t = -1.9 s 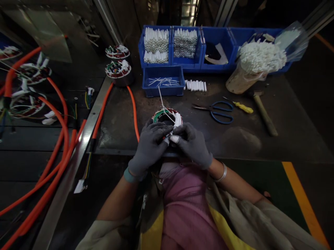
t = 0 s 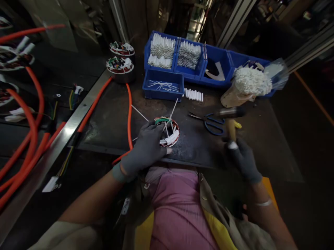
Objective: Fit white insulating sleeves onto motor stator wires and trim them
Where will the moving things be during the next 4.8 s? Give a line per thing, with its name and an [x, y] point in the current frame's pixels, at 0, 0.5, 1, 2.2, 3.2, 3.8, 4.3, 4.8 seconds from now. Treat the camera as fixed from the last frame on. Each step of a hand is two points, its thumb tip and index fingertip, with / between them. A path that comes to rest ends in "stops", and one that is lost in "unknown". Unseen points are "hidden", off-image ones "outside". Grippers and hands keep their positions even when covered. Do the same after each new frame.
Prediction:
wooden-handled hammer: [208, 127] [186, 126] [184, 142] [257, 129] [246, 122] [252, 123] [198, 146] [197, 135]
left hand: [170, 149]/[171, 126] [170, 149]/[160, 119] [170, 150]/[165, 127] [167, 139]/[163, 143] [172, 137]/[168, 139] [171, 135]/[168, 136] [167, 135]/[164, 141] [166, 137]/[163, 141]

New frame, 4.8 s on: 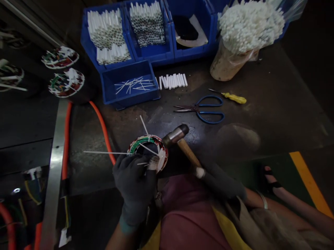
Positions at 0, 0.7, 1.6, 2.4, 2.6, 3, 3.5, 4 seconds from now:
wound motor stator with orange cable: [149, 154] [149, 158] [151, 161] stops
wooden-handled hammer: [186, 149] [222, 81] [233, 84] stops
left hand: [153, 158]/[152, 163] [150, 164]/[150, 168] [153, 164]/[149, 170] [155, 158]/[153, 171] [155, 158]/[153, 171] [155, 157]/[153, 171] [155, 159]/[157, 161] [155, 158]/[157, 164]
right hand: [196, 168]/[191, 168] [231, 95]/[235, 86] [244, 51]/[251, 38] [215, 192]/[217, 179] [217, 200]/[216, 185] [205, 189]/[205, 175] [217, 197]/[215, 182] [210, 191]/[210, 178]

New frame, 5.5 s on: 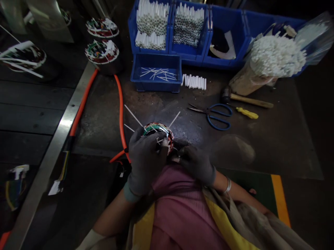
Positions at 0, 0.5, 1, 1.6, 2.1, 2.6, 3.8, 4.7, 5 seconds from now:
white cable tie: [175, 148] [175, 148] [184, 150] [186, 139] [177, 137] [175, 136] [177, 139] [173, 134] [171, 132]
left hand: [164, 139]/[168, 137] [165, 139]/[167, 137] [164, 138]/[167, 135] [165, 137]/[165, 143] [164, 137]/[162, 146] [163, 136]/[164, 128] [175, 140]/[175, 140] unknown
right hand: [172, 159]/[179, 158] [174, 159]/[179, 158] [205, 153]/[209, 149] [207, 134]/[209, 135] [186, 132]/[190, 132] [179, 137]/[182, 135] [185, 145]/[183, 147] [137, 174]/[136, 161] [221, 117]/[215, 109]

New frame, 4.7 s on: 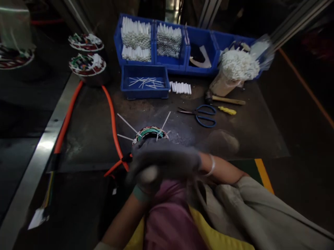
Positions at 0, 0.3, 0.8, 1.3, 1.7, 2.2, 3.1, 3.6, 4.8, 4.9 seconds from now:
wound motor stator with orange cable: [151, 142] [152, 142] [153, 143] [153, 143] [154, 143] [154, 142] [154, 144] [161, 138] stops
blue-handled scissors: [199, 114] [200, 112] [198, 134] [192, 136] [186, 138] [181, 136] [193, 148] [194, 145] [188, 149] [195, 137]
bunch of white cable tie offcuts: hidden hidden hidden hidden hidden hidden [149, 142] [158, 136] [148, 79] hidden
right hand: [142, 171]/[139, 162] [208, 115]/[202, 109] [197, 137]/[199, 132] [193, 142]/[196, 135] [190, 142]/[192, 137] [177, 144]/[181, 137] [193, 153]/[198, 148] [198, 150]/[202, 144] [186, 158]/[188, 153] [193, 147]/[195, 142]

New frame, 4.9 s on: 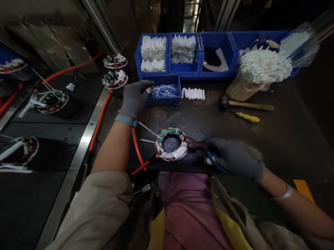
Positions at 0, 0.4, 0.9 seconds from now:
blue-handled scissors: [207, 147] [190, 135] [196, 139]
left hand: [153, 92]/[157, 84] [152, 137]/[158, 130] [153, 158]/[158, 152]
right hand: [203, 158]/[206, 152] [191, 142]/[196, 135] [198, 146]/[203, 138]

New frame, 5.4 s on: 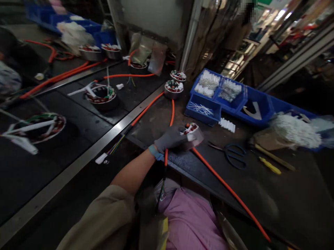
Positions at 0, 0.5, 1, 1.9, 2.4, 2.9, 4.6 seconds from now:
wound motor stator with orange cable: [192, 135] [176, 126] [168, 101] stops
wound motor stator with orange cable: [103, 98] [103, 98] [103, 98] [95, 102] [107, 114] [205, 150] [209, 142]
left hand: [197, 139]/[192, 139] [182, 114]/[180, 118] [166, 100]/[162, 95] [92, 115]/[92, 105] [118, 114]/[109, 120] [203, 140]/[200, 138] [203, 155]/[207, 149]

